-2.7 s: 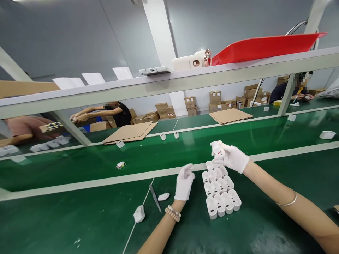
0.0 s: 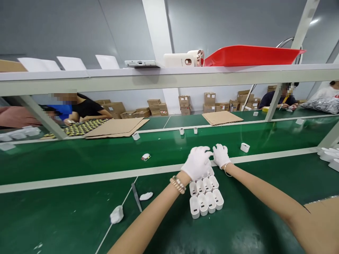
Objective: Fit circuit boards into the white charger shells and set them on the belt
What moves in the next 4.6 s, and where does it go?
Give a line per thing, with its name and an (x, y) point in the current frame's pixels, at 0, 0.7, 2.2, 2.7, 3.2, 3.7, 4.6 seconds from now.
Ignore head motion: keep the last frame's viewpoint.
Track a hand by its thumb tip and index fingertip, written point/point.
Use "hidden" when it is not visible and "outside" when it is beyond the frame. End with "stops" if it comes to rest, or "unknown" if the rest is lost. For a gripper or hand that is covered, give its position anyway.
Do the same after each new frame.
white charger shell: hidden (190, 165) (185, 178) (191, 176) (193, 181) stops
circuit board with white pad: (146, 157) (146, 157) (199, 165) (201, 169) (197, 177) (194, 179) (194, 181)
left hand: (207, 162)/(213, 157) (190, 165)/(191, 164) (188, 188)/(187, 173) (193, 174)/(191, 175) (196, 179)/(193, 184) (196, 176)/(191, 184) (196, 177)/(193, 186)
right hand: (211, 154)/(213, 148) (213, 153)/(214, 148) (200, 172)/(194, 159) (204, 177)/(199, 165) (200, 186)/(196, 176) (198, 184)/(197, 181) (202, 184)/(201, 191)

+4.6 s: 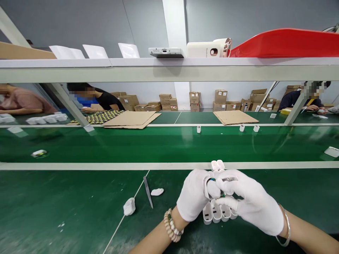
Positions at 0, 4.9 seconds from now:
right hand: (222, 192)/(222, 201) (218, 187)/(209, 189)

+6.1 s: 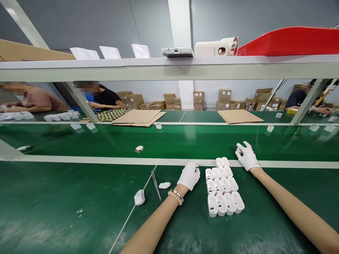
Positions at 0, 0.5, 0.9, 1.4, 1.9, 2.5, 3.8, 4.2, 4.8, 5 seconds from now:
white charger shell: (239, 152) (337, 157) stops
white charger shell: (220, 162) (220, 162) (220, 161) (223, 156) (224, 154) (226, 154) (197, 161) (189, 151) (203, 178) (205, 181)
circuit board with white pad: (139, 149) (139, 149) (139, 149) (139, 149) (139, 149) (139, 149) (139, 149) (185, 146) (230, 181) (222, 187)
left hand: (201, 165)/(200, 163) (201, 172)/(200, 167) (197, 176)/(197, 172) (195, 175)/(195, 170) (195, 173)/(196, 169) (196, 173)/(196, 169) (203, 167)/(202, 159) (194, 152)/(193, 141) (207, 174)/(207, 170) (209, 176)/(205, 176)
right hand: (235, 150)/(235, 145) (228, 164)/(219, 162) (227, 164)/(221, 160) (226, 163)/(223, 156) (226, 164)/(224, 156) (225, 161)/(226, 150) unknown

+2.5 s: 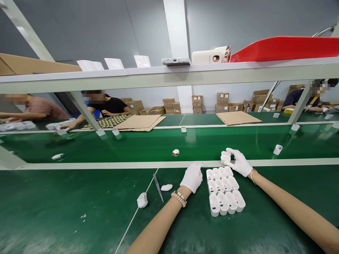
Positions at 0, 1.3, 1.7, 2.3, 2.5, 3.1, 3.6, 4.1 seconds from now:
white charger shell: (226, 155) (198, 161) (189, 150) (204, 176) (205, 178) (206, 179) (209, 181) (213, 203)
circuit board with white pad: (176, 152) (176, 152) (198, 143) (220, 169) (218, 176) (213, 178) (214, 179) (218, 200)
left hand: (197, 174)/(198, 170) (203, 167)/(203, 160) (194, 153)/(192, 142) (208, 172)/(207, 168) (209, 175)/(205, 174) (211, 170)/(206, 177) (211, 175)/(208, 180) (219, 202)/(227, 198)

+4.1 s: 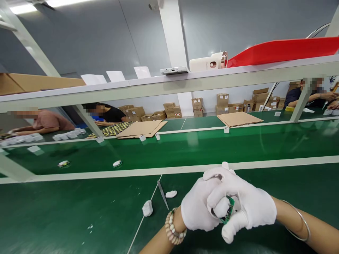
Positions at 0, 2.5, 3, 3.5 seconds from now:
white charger shell: (218, 210) (227, 199) (226, 200) (223, 179)
circuit board with white pad: (224, 208) (220, 202) (220, 203) (218, 181)
right hand: outside/(220, 219) (213, 191)/(217, 197) (217, 198)/(220, 199) (221, 191)/(212, 177)

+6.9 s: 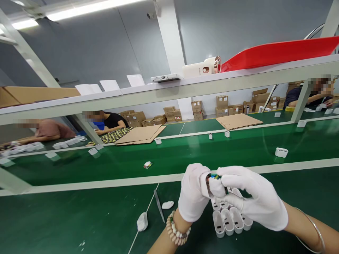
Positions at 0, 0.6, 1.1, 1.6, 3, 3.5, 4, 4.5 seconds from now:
white charger shell: (207, 184) (207, 184) (209, 186) (216, 206) hidden hidden (191, 160) (198, 161)
circuit board with white pad: (216, 185) (214, 185) (212, 187) (216, 206) hidden hidden hidden hidden
left hand: (207, 175)/(208, 173) (208, 175)/(209, 172) (215, 185)/(216, 181) (223, 206)/(220, 206) unknown
right hand: (223, 190)/(223, 196) (221, 191)/(220, 199) (218, 187)/(212, 182) (214, 201)/(213, 191) (223, 161)/(223, 167) (225, 155)/(224, 162) (226, 155)/(229, 160) (225, 157)/(225, 161)

